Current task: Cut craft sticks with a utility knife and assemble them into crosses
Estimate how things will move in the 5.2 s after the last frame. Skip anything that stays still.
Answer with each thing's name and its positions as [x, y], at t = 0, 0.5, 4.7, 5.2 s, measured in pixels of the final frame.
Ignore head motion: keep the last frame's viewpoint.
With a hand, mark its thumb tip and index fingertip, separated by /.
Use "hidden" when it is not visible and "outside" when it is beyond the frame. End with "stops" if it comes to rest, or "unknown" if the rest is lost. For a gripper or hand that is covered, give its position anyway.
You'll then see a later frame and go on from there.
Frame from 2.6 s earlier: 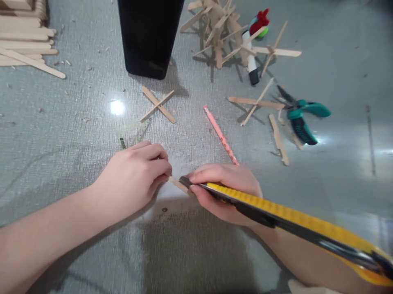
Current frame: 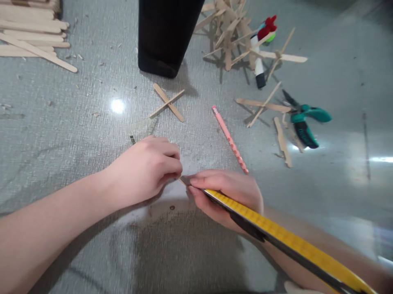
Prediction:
yellow and black utility knife: [279, 238] [274, 235] [264, 238] [256, 239]
right hand: [195, 187]/[189, 190] [194, 187]/[189, 192] [193, 190]/[188, 192] [197, 194]/[186, 198]

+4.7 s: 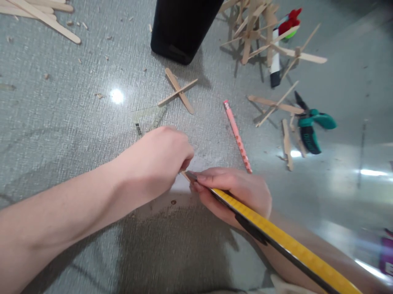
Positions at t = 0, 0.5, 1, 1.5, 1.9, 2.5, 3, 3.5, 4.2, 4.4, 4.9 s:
yellow and black utility knife: [276, 238] [270, 240] [281, 238] [290, 205] [279, 210] [281, 211] [276, 208] [278, 216] [278, 218] [284, 209] [299, 204]
notched wooden craft stick: hidden hidden [184, 172] [182, 179] [182, 182] [181, 183] [181, 182] [181, 182] [183, 181] [182, 184] [180, 182]
right hand: [198, 185]/[195, 186] [203, 189]/[193, 192] [204, 189]/[202, 189] [203, 193]/[200, 192] [196, 191]/[192, 193] [198, 191]/[194, 195] [196, 194]/[191, 193] [196, 193]/[192, 196] [200, 194]/[195, 196] [201, 188]/[201, 192] [212, 186]/[211, 186]

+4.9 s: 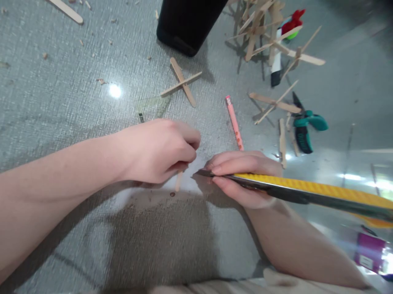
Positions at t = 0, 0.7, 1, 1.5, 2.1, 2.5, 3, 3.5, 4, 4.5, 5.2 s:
yellow and black utility knife: [298, 193] [329, 194] [333, 252] [231, 215] [215, 216] [212, 213] [223, 202] [223, 200] [223, 201] [222, 201] [215, 205]
notched wooden craft stick: [179, 174] [182, 160] [179, 161] [181, 157] [180, 157] [182, 158] [181, 156] stops
left hand: [184, 162]/[184, 169] [163, 172]/[164, 179] [169, 172]/[175, 165] [183, 176]/[181, 164] [176, 171]/[177, 166] [180, 174]/[180, 170] [179, 175]/[179, 173] [182, 173]/[180, 172] [181, 170]/[179, 172] [183, 172]/[179, 180] [180, 168]/[180, 167]
right hand: [212, 177]/[212, 176] [224, 161]/[225, 156] [226, 196]/[219, 183] [199, 179]/[197, 170] [192, 184]/[183, 176] [196, 185]/[184, 180] [200, 179]/[192, 169] [203, 176]/[192, 170] [200, 177]/[190, 170] [201, 178]/[193, 169] [199, 182]/[185, 178]

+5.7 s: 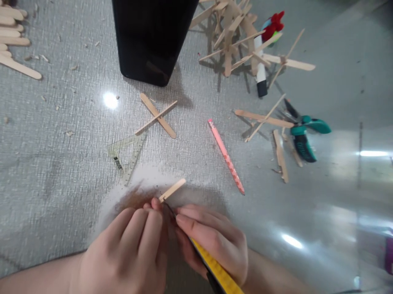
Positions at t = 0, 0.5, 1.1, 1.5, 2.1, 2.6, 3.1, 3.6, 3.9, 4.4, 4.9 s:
yellow and black utility knife: [209, 263] [205, 261] [201, 262] [210, 261] [209, 262] [206, 263] [222, 258] [337, 270] [330, 268] outside outside
notched wooden craft stick: [164, 197] [164, 197] [163, 197] [164, 197] [164, 197] [162, 194] [163, 195] [177, 204] [178, 210] [191, 220] [178, 223]
left hand: [160, 223]/[161, 224] [158, 225]/[161, 225] [159, 219]/[164, 217] [157, 222]/[162, 221] [161, 223]/[159, 227] [162, 220]/[161, 216] [157, 218]/[160, 214] [164, 206]/[173, 200] [167, 219]/[175, 210] [165, 225]/[179, 231] [166, 229]/[173, 227]
right hand: [185, 223]/[174, 222] [181, 222]/[171, 220] [181, 229]/[168, 223] [184, 222]/[174, 219] [180, 222]/[169, 218] [180, 227]/[169, 221] [188, 223]/[179, 216] [221, 215]/[212, 217] [217, 226]/[212, 220] [210, 253]/[200, 222] [202, 272]/[181, 239]

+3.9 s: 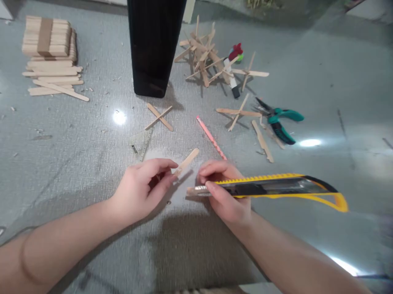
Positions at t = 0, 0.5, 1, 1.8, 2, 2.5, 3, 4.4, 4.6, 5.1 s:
yellow and black utility knife: [270, 187] [277, 208] [275, 240] [286, 234] [288, 225] [296, 231] [300, 233] [268, 240] [273, 242] [279, 233]
notched wooden craft stick: [178, 170] [186, 172] [178, 176] [179, 177] [180, 175] [187, 174] [178, 170] [180, 180] [178, 180] [177, 182]
left hand: [171, 176]/[176, 170] [170, 178]/[179, 181] [171, 182]/[176, 181] [167, 183]/[171, 179] [160, 163]/[159, 166] [170, 178]/[179, 176] [175, 176]/[183, 174] [187, 188]/[177, 184] [185, 188]/[176, 184] [184, 191]/[176, 188]
right hand: [207, 182]/[202, 177] [201, 195]/[190, 170] [196, 206]/[179, 179] [200, 211]/[183, 179] [203, 207]/[187, 174] [208, 205]/[193, 173] [250, 208]/[227, 187] [199, 198]/[206, 198] [202, 200]/[208, 199] [207, 194]/[212, 192]

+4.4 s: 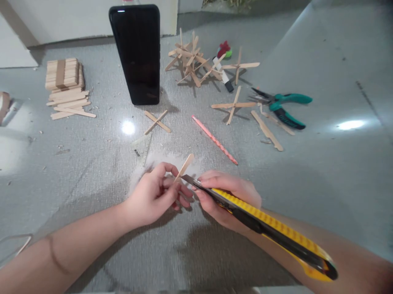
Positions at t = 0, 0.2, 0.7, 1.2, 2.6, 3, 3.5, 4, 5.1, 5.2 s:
yellow and black utility knife: [261, 223] [265, 224] [274, 217] [283, 226] [289, 249] [284, 226] [286, 216] [277, 200] [293, 197] [284, 193]
left hand: [185, 183]/[177, 181] [184, 184]/[176, 181] [183, 186]/[176, 185] [183, 191]/[177, 189] [188, 196]/[181, 184] [189, 196]/[187, 189] [187, 189]/[187, 189] [187, 189]/[185, 192] [179, 182]/[181, 175] [179, 183]/[183, 177]
right hand: [196, 191]/[199, 189] [199, 192]/[201, 189] [205, 187]/[207, 184] [205, 194]/[204, 193] [207, 197]/[207, 197] [203, 194]/[207, 190] [208, 191]/[214, 189] [208, 190]/[210, 184] [240, 184]/[216, 178] [243, 190]/[206, 177]

